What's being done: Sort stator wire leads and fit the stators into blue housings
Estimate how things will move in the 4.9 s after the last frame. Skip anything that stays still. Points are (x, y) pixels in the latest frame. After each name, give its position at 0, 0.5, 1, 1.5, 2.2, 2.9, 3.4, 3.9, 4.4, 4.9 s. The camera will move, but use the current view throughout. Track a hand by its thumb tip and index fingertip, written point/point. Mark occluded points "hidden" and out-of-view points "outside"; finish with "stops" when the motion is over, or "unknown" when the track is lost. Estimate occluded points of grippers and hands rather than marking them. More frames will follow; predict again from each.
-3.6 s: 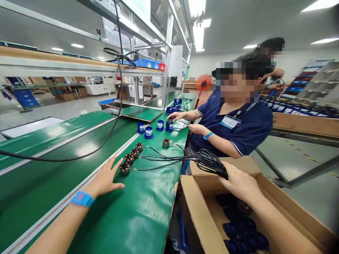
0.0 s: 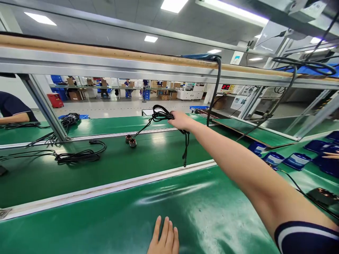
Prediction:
pair of stators with black cables: (131, 141) (154, 149) (196, 165) (178, 156) (172, 229) (173, 227) (178, 226) (173, 229) (173, 228) (171, 224)
left hand: (180, 242)/(177, 229) outside/(178, 227) (167, 198)/(163, 180) (170, 161)/(171, 155) (170, 251)/(163, 216) outside/(184, 253) (174, 225)/(176, 216) (166, 222)/(177, 224) outside/(169, 248) (166, 249)/(169, 240)
right hand: (169, 121)/(169, 119) (207, 122)/(201, 116) outside/(290, 179) outside/(283, 253) (282, 217)/(277, 196) (181, 228)/(182, 235) (184, 197)/(181, 203) (175, 201)/(177, 208) (200, 252)/(194, 237) (193, 222)/(193, 219)

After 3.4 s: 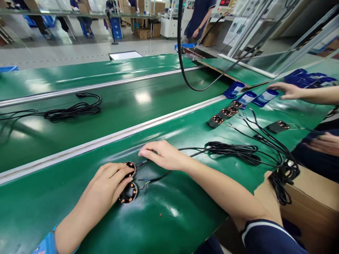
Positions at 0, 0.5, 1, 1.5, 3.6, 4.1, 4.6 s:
pair of stators with black cables: (2, 127) (2, 127) (2, 127) (2, 127) (4, 132) (130, 147) (119, 139)
left hand: (130, 179)/(134, 171) (126, 177)/(138, 175) (124, 203)/(128, 195) (128, 194)/(132, 186) unknown
right hand: (142, 153)/(140, 158) (137, 157)/(140, 161) (157, 190)/(153, 180) (155, 169)/(155, 166) (312, 133)/(290, 107) (230, 140)/(232, 129) (137, 148)/(138, 154)

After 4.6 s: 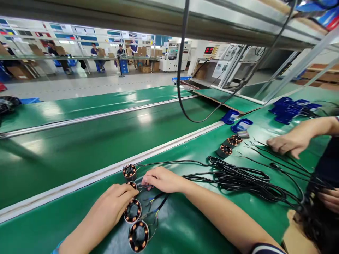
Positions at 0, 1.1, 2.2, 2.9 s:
pair of stators with black cables: (130, 179) (135, 165) (134, 166) (137, 183)
left hand: (130, 197)/(139, 194) (133, 183)/(135, 178) (129, 178)/(137, 176) (129, 196)/(127, 192)
right hand: (143, 180)/(143, 187) (149, 164)/(147, 164) (144, 173)/(139, 162) (155, 185)/(150, 185)

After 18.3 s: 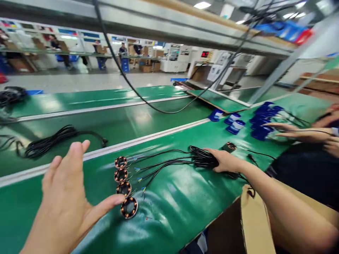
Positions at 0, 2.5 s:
pair of stators with black cables: (127, 199) (157, 168)
pair of stators with black cables: (121, 170) (159, 156)
left hand: (120, 194)/(82, 149) (158, 180)/(146, 151)
right hand: (215, 170)/(202, 150) (273, 191)/(272, 169)

